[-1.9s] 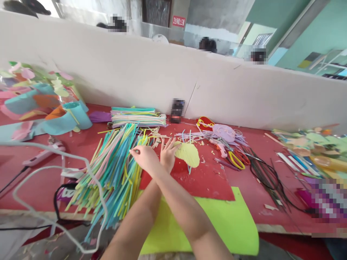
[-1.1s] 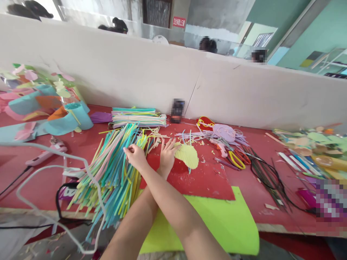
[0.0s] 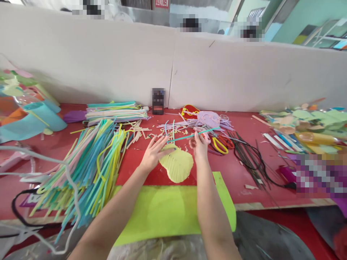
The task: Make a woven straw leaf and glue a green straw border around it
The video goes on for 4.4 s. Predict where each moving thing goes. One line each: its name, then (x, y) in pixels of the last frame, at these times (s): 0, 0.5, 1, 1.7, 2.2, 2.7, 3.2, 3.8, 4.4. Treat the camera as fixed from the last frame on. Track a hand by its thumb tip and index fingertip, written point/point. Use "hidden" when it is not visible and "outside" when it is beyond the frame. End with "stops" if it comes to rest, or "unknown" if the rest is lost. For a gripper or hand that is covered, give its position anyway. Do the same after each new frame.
woven yellow and cream leaf: (177, 164) (178, 166) (180, 168) (173, 156) (171, 154) (172, 157) (171, 154) (168, 144) (168, 136)
teal pipe cleaner straw: (194, 135) (192, 135) (190, 136) (192, 137) (189, 138) (190, 137) (193, 138) (205, 140) (187, 133)
left hand: (163, 150)/(175, 149) (166, 153)/(176, 152) (167, 155)/(177, 152) (157, 147)/(166, 143) (155, 146)/(163, 142) (158, 145)/(164, 142) (158, 144)/(163, 141) (157, 147)/(161, 140) (169, 158)/(172, 150)
right hand: (196, 132)/(194, 136) (192, 133)/(189, 137) (190, 133)/(190, 138) (186, 135)/(183, 137) (183, 138)/(180, 138) (187, 136)/(181, 140) (184, 136)/(178, 139) (191, 139)/(179, 137) (179, 140)/(178, 140)

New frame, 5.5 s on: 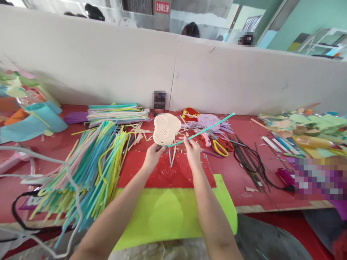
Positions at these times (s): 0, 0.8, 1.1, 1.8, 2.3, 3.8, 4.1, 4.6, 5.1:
woven yellow and cream leaf: (166, 129) (174, 134) (174, 134) (192, 161) (194, 186) (162, 133) (160, 133) (156, 132) (155, 133)
teal pipe cleaner straw: (200, 133) (194, 132) (193, 134) (218, 156) (205, 164) (132, 131) (106, 142) hidden hidden
left hand: (167, 146)/(166, 142) (172, 151)/(171, 148) (173, 152)/(172, 149) (166, 155)/(172, 149) (166, 159)/(175, 151) (163, 141)/(169, 146) (163, 142)/(170, 145) (158, 140)/(166, 143) (157, 140)/(165, 143)
right hand: (186, 138)/(180, 139) (184, 138)/(184, 146) (184, 138)/(184, 142) (202, 146)/(191, 150) (203, 165)/(196, 168) (114, 137)/(118, 136) (97, 144)/(106, 140) (71, 157)/(80, 161) (76, 152)/(86, 156)

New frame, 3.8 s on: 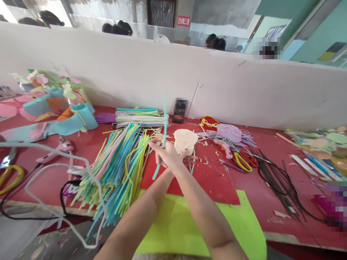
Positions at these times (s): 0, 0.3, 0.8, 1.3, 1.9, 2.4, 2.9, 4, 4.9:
woven yellow and cream leaf: (185, 141) (184, 140) (179, 139) (178, 139) (179, 139) (178, 140) (177, 137) (196, 147) (203, 171)
teal pipe cleaner straw: (164, 137) (135, 144) hidden hidden hidden hidden hidden hidden hidden
pink pipe cleaner straw: hidden hidden (109, 158) (112, 155) (111, 154) (107, 170) (156, 158) (211, 151) (226, 161)
left hand: (186, 149)/(190, 154) (186, 149)/(192, 153) (181, 147)/(188, 151) (180, 147)/(187, 151) (180, 147)/(187, 151) (180, 147)/(187, 152) (181, 146)/(185, 149) (191, 160)/(192, 158) (186, 158)/(195, 153)
right hand: (151, 142)/(150, 140) (128, 145)/(134, 142) (106, 155)/(111, 159) (109, 151)/(116, 155) (109, 152)/(115, 155) (107, 165)/(109, 168) (167, 150)/(165, 154) (212, 151)/(207, 152) (221, 158)/(212, 155)

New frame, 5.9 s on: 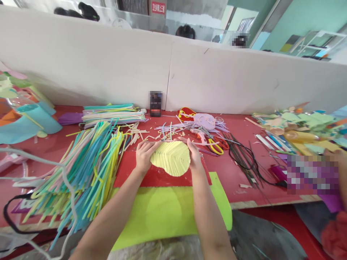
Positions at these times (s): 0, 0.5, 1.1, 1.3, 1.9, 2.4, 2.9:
woven yellow and cream leaf: (171, 157) (170, 151) (169, 149) (171, 149) (175, 149) (172, 149) (170, 149)
pink pipe cleaner straw: (191, 143) (192, 140) (194, 143) (194, 144) (197, 138) (189, 141) (188, 142)
left hand: (155, 149)/(161, 142) (153, 149)/(159, 139) (153, 151)/(158, 139) (155, 153)/(162, 141) (171, 167)/(172, 162) (163, 169)/(167, 164) (161, 167)/(165, 164)
right hand: (190, 139)/(179, 138) (192, 139)/(180, 135) (192, 142)/(183, 134) (193, 145)/(184, 135) (193, 142)/(190, 137) (189, 140)/(184, 138) (187, 141)/(185, 138)

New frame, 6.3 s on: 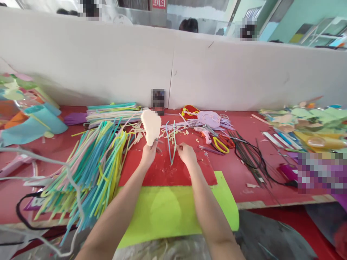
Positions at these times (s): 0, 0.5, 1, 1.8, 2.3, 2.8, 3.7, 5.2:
woven yellow and cream leaf: (151, 126) (172, 137) (155, 129) (158, 129) (163, 131) (167, 132) (161, 131) (161, 130)
pale green pipe cleaner straw: (175, 142) (180, 155) (187, 139) (192, 142) (194, 144) (196, 138) (196, 140) (191, 142)
left hand: (157, 141)/(161, 140) (153, 149)/(159, 133) (164, 143)/(164, 140) (166, 145)/(166, 140) (168, 147)/(169, 142) (171, 149)/(171, 143) (166, 145)/(166, 143) (168, 147)/(167, 144)
right hand: (177, 146)/(178, 149) (176, 146)/(177, 146) (181, 139)/(183, 144) (178, 139)/(178, 143) (175, 142)/(173, 143) (175, 142)/(176, 144) (184, 137)/(180, 142) (174, 143)/(179, 144)

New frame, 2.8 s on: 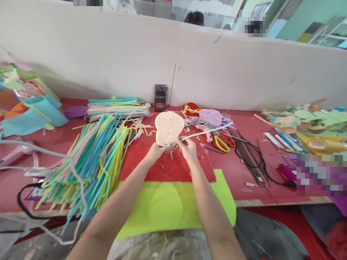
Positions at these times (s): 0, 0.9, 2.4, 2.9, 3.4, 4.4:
woven yellow and cream leaf: (169, 129) (163, 127) (163, 126) (166, 127) (168, 129) (162, 127)
right hand: (177, 139)/(177, 140) (186, 134)/(182, 139) (176, 139)/(181, 140) stops

